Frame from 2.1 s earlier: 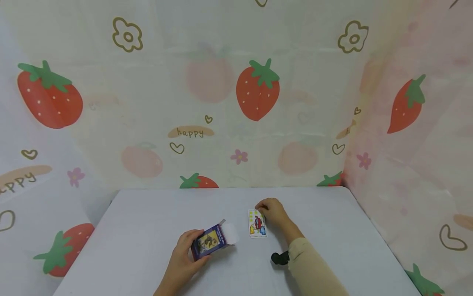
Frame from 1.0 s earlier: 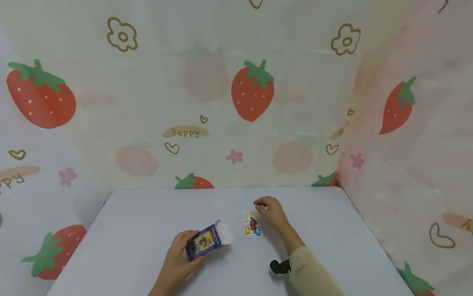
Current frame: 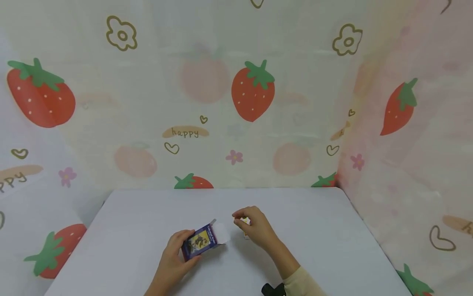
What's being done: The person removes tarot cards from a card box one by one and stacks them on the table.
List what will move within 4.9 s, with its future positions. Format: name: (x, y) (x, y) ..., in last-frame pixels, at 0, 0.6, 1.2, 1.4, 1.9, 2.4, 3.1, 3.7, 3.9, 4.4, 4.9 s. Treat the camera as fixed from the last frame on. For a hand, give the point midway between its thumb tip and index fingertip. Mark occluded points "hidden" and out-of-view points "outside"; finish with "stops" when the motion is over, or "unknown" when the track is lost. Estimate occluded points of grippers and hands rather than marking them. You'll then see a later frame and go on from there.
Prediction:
right hand: (231, 214) (224, 220) (221, 224) (220, 226) (219, 228) (219, 230) (220, 230) (224, 226) (226, 224) (231, 220) (236, 216)

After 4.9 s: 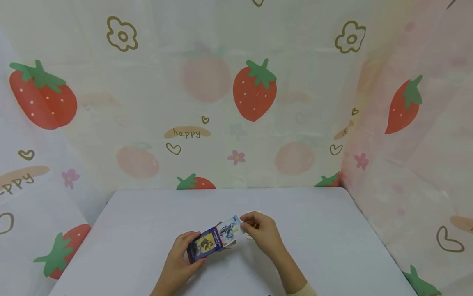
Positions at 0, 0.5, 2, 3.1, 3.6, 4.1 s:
tarot card with blue figure: (229, 231) (233, 228) (248, 218) (252, 223) stops
right hand: (239, 217) (244, 214) (251, 199) (250, 203) stops

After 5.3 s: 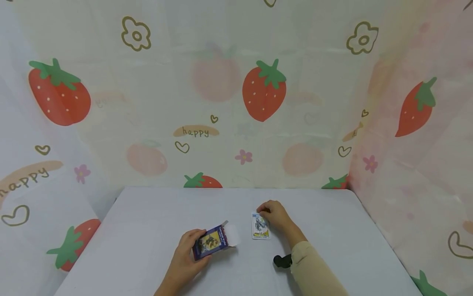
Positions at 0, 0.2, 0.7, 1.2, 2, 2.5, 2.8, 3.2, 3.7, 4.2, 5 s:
tarot card with blue figure: (260, 225) (260, 226) (270, 221) stops
right hand: (255, 208) (255, 207) (254, 204) (251, 207) (244, 217) (237, 222) (234, 226) (230, 230) (228, 232) (229, 234) (233, 228)

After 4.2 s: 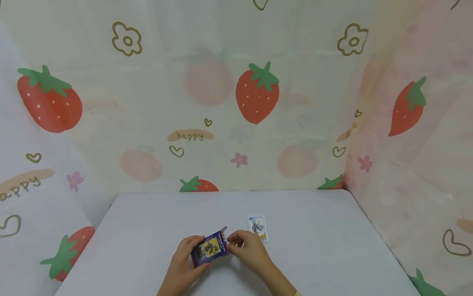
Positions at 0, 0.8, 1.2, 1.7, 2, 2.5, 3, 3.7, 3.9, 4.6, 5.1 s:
tarot card with yellow wheel: (226, 241) (227, 238) (228, 237) (228, 236) (230, 233) (235, 229) (240, 228) (251, 227) (253, 227) (258, 223) (257, 223)
right hand: (225, 237) (230, 231) (233, 228) (238, 223) (241, 220) (247, 217) (251, 214) (258, 210) (259, 209) (259, 204) (257, 203)

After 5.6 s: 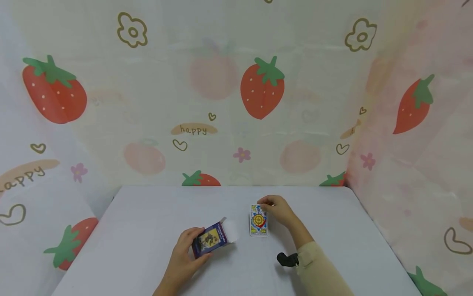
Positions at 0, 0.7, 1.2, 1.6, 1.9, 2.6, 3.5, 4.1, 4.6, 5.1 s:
right hand: (255, 201) (254, 202) (255, 204) (254, 205) (254, 206) (255, 200) (246, 202) (240, 208) (235, 214) (230, 219)

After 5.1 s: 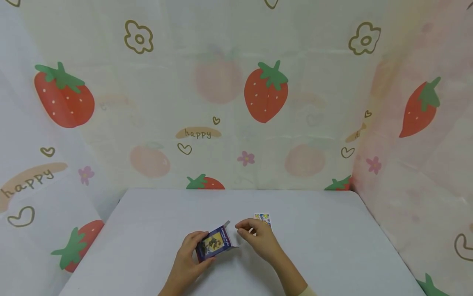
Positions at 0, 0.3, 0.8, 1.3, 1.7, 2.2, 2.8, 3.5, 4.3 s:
right hand: (234, 223) (233, 226) (232, 230) (230, 232) (230, 234) (230, 234) (231, 232) (238, 227) (246, 221)

